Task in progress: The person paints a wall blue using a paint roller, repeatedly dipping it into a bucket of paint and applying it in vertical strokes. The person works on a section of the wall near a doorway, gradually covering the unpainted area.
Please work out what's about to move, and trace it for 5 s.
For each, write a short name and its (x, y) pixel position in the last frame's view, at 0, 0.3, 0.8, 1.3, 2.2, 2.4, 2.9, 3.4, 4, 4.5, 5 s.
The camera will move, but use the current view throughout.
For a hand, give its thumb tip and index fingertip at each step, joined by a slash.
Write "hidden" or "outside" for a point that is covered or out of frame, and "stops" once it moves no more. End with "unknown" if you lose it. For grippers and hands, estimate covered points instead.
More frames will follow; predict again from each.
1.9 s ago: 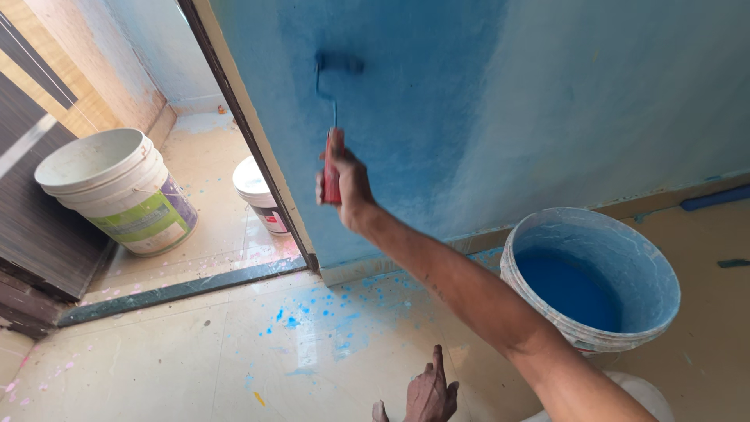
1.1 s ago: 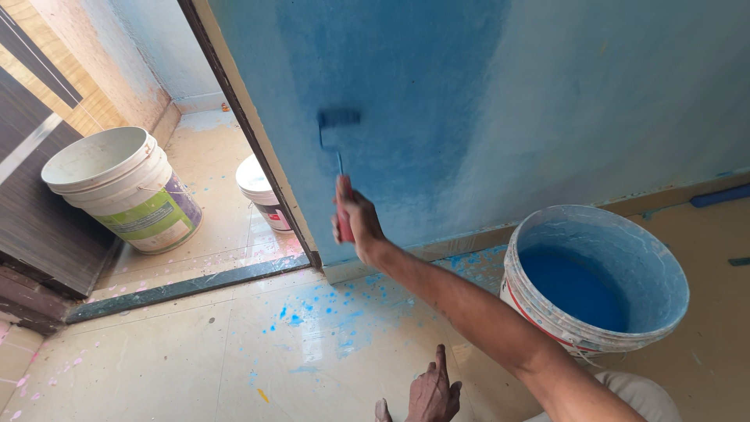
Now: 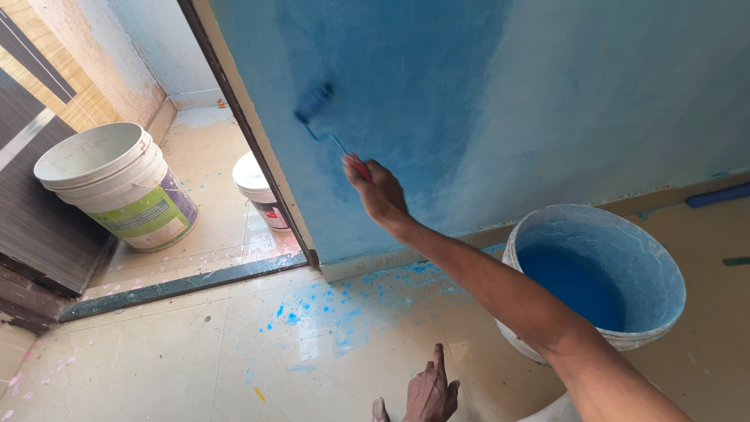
small paint roller with red handle: (342, 148) (351, 148) (346, 145) (337, 139) (336, 146) (341, 167) (359, 187) (399, 176) (386, 177) (380, 173) (343, 164)
right hand: (349, 167)/(357, 184) (362, 169)/(371, 188) (358, 166)/(370, 184) (349, 162)/(362, 177) (340, 166)/(341, 189) (341, 180)/(342, 201) (362, 199)/(362, 220) (408, 192)/(418, 198) (391, 189)/(401, 206) (385, 188)/(394, 205) (347, 179)/(345, 203)

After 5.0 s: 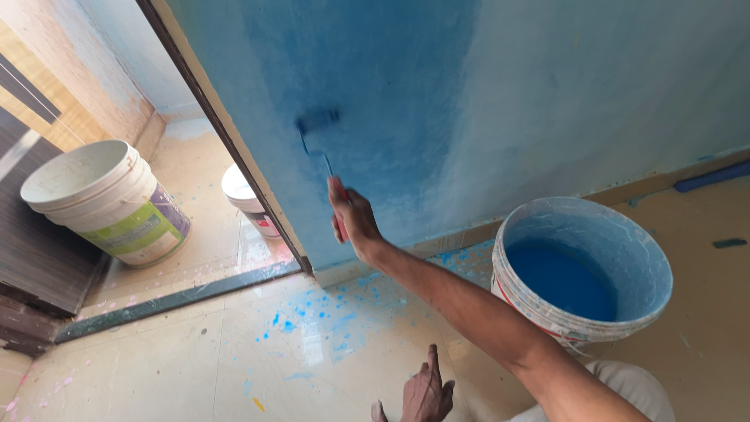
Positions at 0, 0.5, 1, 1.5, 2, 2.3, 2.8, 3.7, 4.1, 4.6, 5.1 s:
small paint roller with red handle: (329, 170) (329, 168) (333, 175) (349, 181) (350, 180) (356, 187) (356, 178) (353, 167) (353, 167) (350, 158) (368, 176)
right hand: (334, 184)/(334, 208) (333, 187)/(327, 206) (337, 190)/(332, 210) (354, 194)/(355, 214) (355, 193)/(358, 212) (358, 196)/(362, 218) (359, 189)/(362, 211) (359, 184)/(359, 206) (359, 187)/(360, 208) (355, 178)/(353, 193) (373, 192)/(380, 209)

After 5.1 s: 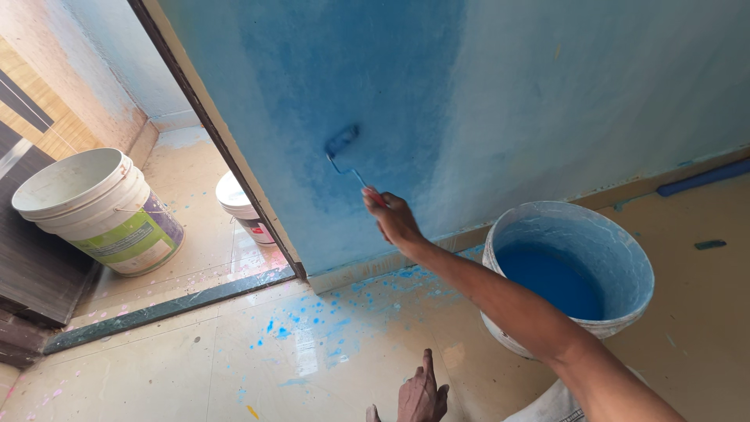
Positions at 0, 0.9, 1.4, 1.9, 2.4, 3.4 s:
small paint roller with red handle: (361, 182) (352, 171) (353, 133) (363, 115) (375, 146) (452, 359)
left hand: (446, 389)/(421, 345) (443, 391)/(419, 346) (445, 390)/(420, 346) (446, 391)/(421, 347) (444, 390)/(419, 345) outside/(400, 413)
right hand: (366, 198)/(373, 214) (363, 184)/(377, 197) (357, 158)/(352, 178) (369, 139)/(365, 160) (382, 162)/(375, 182) (459, 389)/(455, 387)

